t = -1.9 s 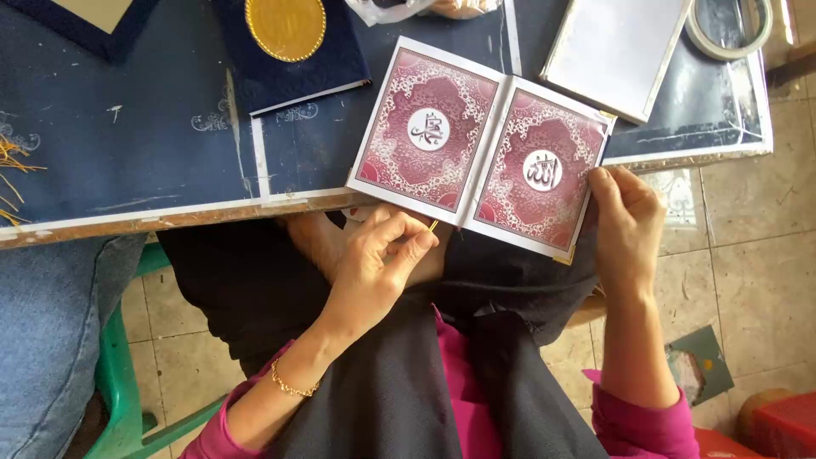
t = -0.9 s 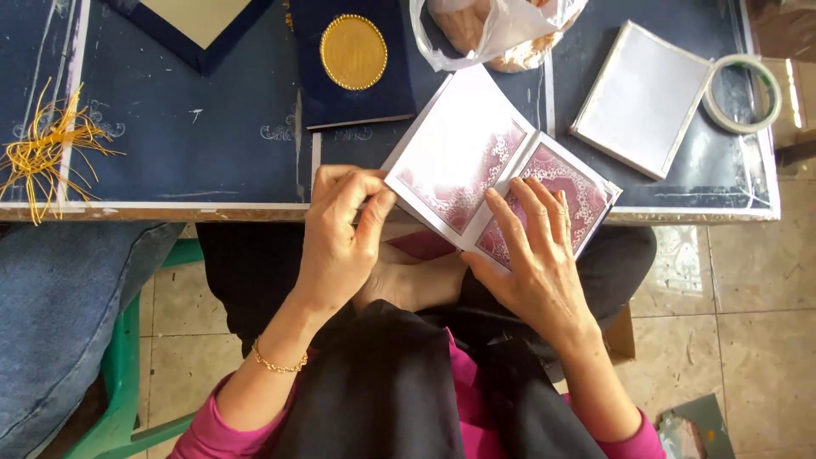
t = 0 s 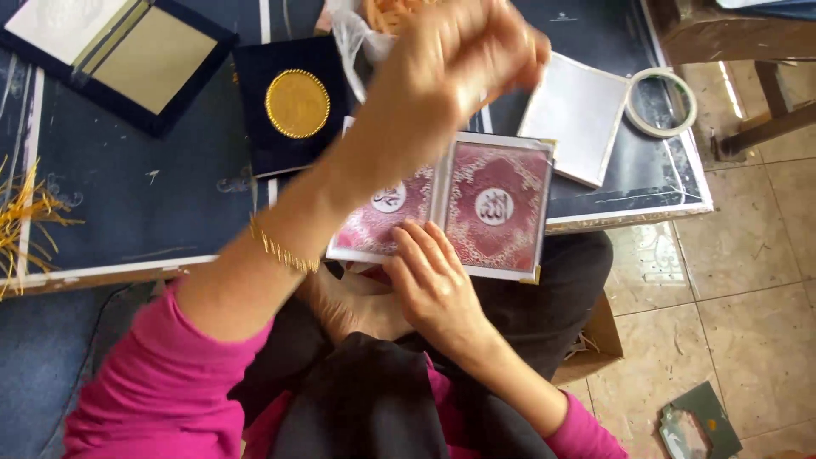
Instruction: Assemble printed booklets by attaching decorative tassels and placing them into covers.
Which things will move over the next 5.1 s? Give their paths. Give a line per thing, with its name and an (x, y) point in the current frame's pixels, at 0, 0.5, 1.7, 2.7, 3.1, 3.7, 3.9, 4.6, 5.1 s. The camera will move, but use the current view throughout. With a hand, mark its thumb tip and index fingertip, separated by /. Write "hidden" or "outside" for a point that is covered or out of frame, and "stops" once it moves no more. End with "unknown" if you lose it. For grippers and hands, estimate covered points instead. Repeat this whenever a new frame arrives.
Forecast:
navy booklet with pink patterned endpapers: (444, 204) (447, 244) (538, 194) (574, 199) (530, 207) (530, 200) (523, 201) (538, 192) (518, 206)
peach ribbon with gold charm: hidden (527, 157) (593, 203) (542, 227) (527, 230) (529, 242) (540, 234) (550, 199) (590, 209)
left hand: (530, 29)/(541, 70) (508, 176)/(519, 154) (502, 160)/(507, 149) (541, 150)/(544, 148) (545, 143)/(549, 151) (548, 141)/(548, 146) (548, 151)/(550, 155) (550, 157)/(550, 176) (544, 142)/(537, 155)
right hand: (396, 266)/(393, 267) (491, 135)/(515, 147) (667, 189)/(598, 238) (548, 216)/(554, 226) (543, 185)/(539, 200) (563, 185)/(535, 207) (575, 177)/(555, 213) (595, 176)/(571, 199) (593, 164)/(587, 201)

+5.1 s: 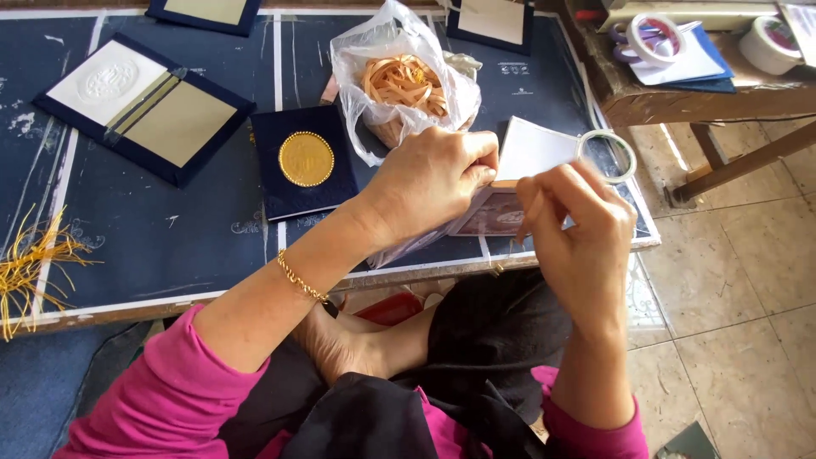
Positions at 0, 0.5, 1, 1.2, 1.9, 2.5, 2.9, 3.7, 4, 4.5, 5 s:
navy booklet with pink patterned endpapers: (474, 217) (508, 220) (515, 217) (513, 216) (516, 215) (520, 171) (565, 206) (535, 205) (566, 166) (462, 161) (465, 166)
peach ribbon with gold charm: (527, 214) (555, 189) (565, 189) (558, 192) (568, 194) (518, 253) (532, 243) (556, 259) (557, 248) hidden hidden
left hand: (489, 166)/(485, 176) (496, 194)/(484, 176) (484, 199)/(484, 192) (483, 200)/(485, 198) (489, 192)/(490, 201) (477, 162)/(480, 166) (515, 201)/(520, 191) (536, 238)/(551, 207) (559, 205)/(576, 138) (419, 219)/(419, 198) (405, 212)/(402, 210)
right hand: (522, 177)/(522, 206) (524, 158)/(521, 189) (542, 147)/(538, 182) (537, 156)/(533, 187) (544, 162)/(561, 196) (515, 225)/(517, 242) (550, 211)/(546, 211) (562, 228)/(560, 242) (570, 201)/(576, 217) (422, 198)/(430, 203) (416, 238)/(427, 213)

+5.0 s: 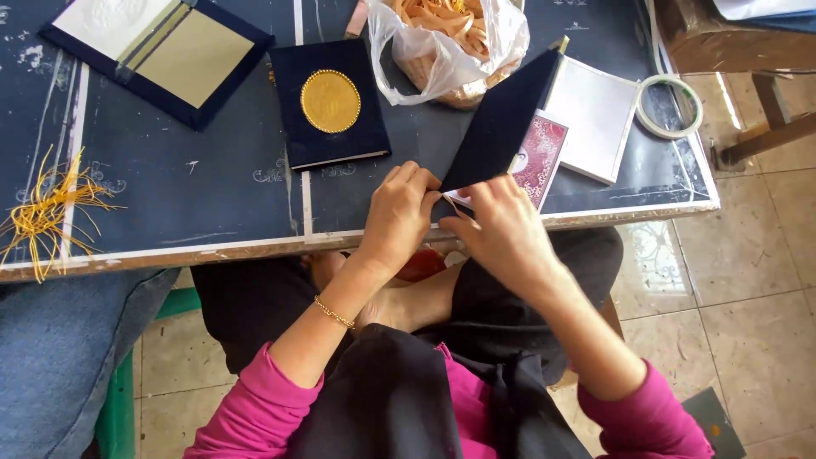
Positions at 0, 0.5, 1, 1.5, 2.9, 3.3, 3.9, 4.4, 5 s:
navy booklet with pink patterned endpapers: (510, 140) (503, 138) (501, 139) (504, 125) (556, 154) (545, 154) (518, 132) (508, 113) (511, 91)
peach ribbon with gold charm: hidden hidden hidden (501, 231) (579, 206) (539, 189) (483, 165) (440, 148) (455, 126)
left hand: (437, 191)/(435, 188) (432, 191)/(431, 189) (433, 192)/(432, 190) (442, 190)/(443, 193) (523, 121)/(520, 130) (521, 114)/(534, 111) (459, 87)/(461, 95) (466, 87)/(463, 100) (462, 71)/(454, 90)
right hand: (450, 220)/(463, 194) (450, 183)/(457, 188) (439, 200)/(445, 201) (465, 192)/(467, 193) (576, 142)/(565, 153) (550, 83)/(541, 94) (517, 121)/(541, 49) (497, 122)/(499, 62) (495, 113)/(500, 49)

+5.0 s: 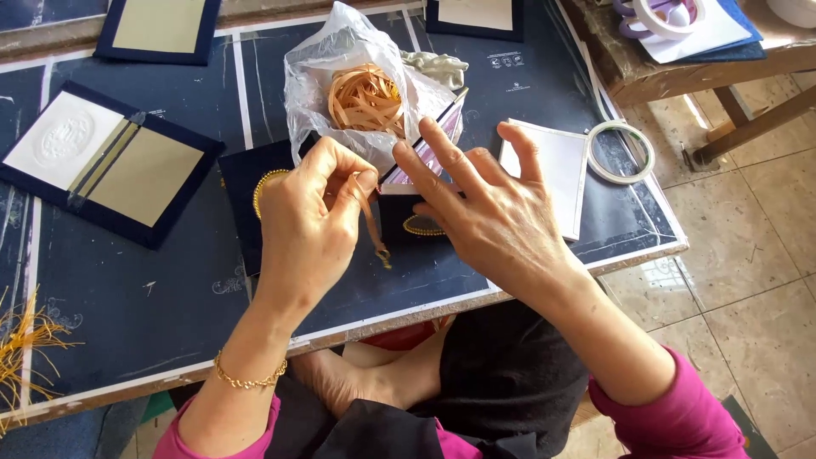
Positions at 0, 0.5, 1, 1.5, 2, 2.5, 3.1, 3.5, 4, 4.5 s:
navy booklet with pink patterned endpapers: (418, 185) (418, 184) (422, 205) (477, 206) (446, 233) (404, 264) (436, 235) (383, 264) stops
peach ribbon with gold charm: (371, 223) (379, 219) (390, 212) (437, 235) (401, 274) (340, 301) (372, 256) (367, 222) (394, 233) (460, 169)
purple-handled scissors: (644, 23) (644, 23) (644, 23) (644, 23) (644, 23) (644, 23) (655, 61) (658, 91) (463, 286) (426, 271)
white tape roll with red core: (668, 11) (668, 11) (668, 11) (668, 11) (693, 27) (750, 19) (698, 43) stops
left hand: (369, 172)/(364, 190) (375, 167)/(367, 187) (394, 169)/(383, 174) (412, 191)/(409, 194) (374, 247)/(379, 222) (319, 277)/(331, 274) (371, 232)/(381, 234) (375, 197)/(383, 205) (391, 170)/(390, 214) (436, 150)/(429, 181)
right hand: (415, 197)/(400, 148) (417, 212)/(403, 150) (390, 166)/(391, 174) (520, 110)/(516, 116) (680, 73)/(685, 43) (701, 36)/(717, 11) (651, 46)/(650, 52) (675, 146)/(695, 96) (528, 340)/(506, 255) (477, 318)/(464, 247)

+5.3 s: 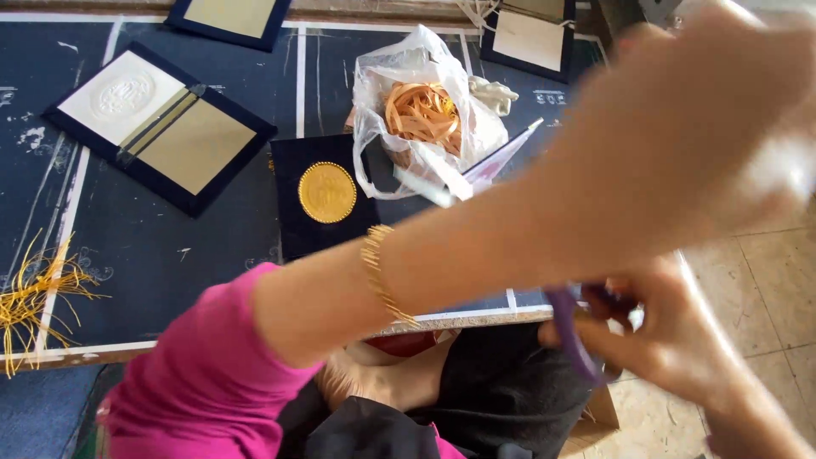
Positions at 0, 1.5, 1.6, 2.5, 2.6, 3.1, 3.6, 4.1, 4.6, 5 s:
purple-handled scissors: (574, 312) (510, 129) (517, 141) stops
peach ribbon strip: hidden hidden hidden hidden hidden (428, 66) (452, 164) (487, 302) (509, 351) (551, 368)
left hand: (749, 132)/(759, 118) (411, 159)/(424, 146) (420, 156)/(422, 155) (267, 114)/(279, 115) (262, 119)/(276, 120) (285, 131)/(299, 126) (309, 143)/(316, 141) (512, 357)/(513, 360) (501, 359)/(496, 394) (460, 367)/(488, 331)
right hand: (545, 329)/(548, 302) (515, 142)/(517, 138) (535, 120)/(526, 112) (447, 113)/(435, 117) (435, 136)/(439, 150) (451, 63)/(426, 61) unknown

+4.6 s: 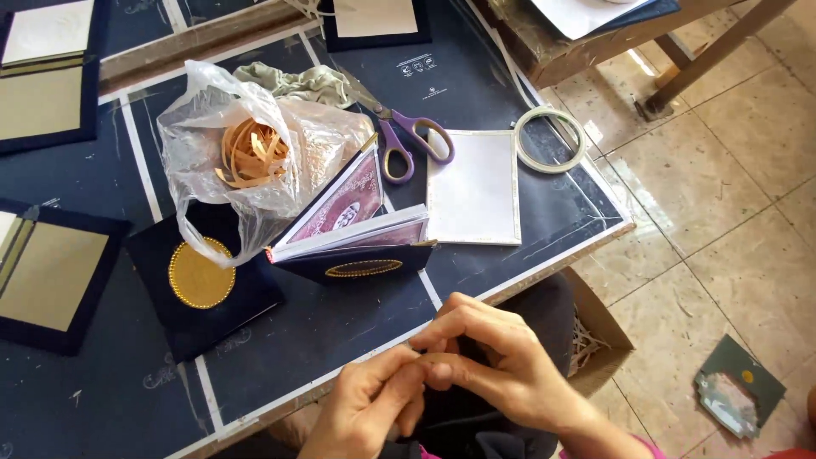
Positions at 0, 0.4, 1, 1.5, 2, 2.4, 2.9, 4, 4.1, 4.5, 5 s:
peach ribbon strip: (418, 357) (461, 361) (403, 370) (420, 360) (403, 364) (426, 364) (421, 362) (383, 394) (372, 393) (335, 366) (345, 353)
gold tassel with loop: hidden hidden hidden hidden hidden hidden (275, 169) (247, 259) (239, 269) (251, 316) (287, 325)
left hand: (419, 364)/(431, 398) (354, 405)/(379, 352) (303, 130)/(310, 129) (261, 124)/(258, 134) (212, 139)/(215, 138) (218, 156)/(225, 154) (261, 170)/(261, 162) (210, 229)/(224, 229) (208, 242)/(221, 241) (226, 300)/(235, 293) (272, 321)/(279, 311)
right hand: (429, 366)/(416, 348) (508, 292)/(498, 298) (462, 319)/(462, 323) (451, 320)/(457, 328) (434, 330)/(443, 338) (434, 330)/(443, 335) (428, 333)/(437, 340) (375, 344)/(383, 351) (355, 342)/(365, 347) (310, 325)/(316, 319) (327, 301)/(322, 302)

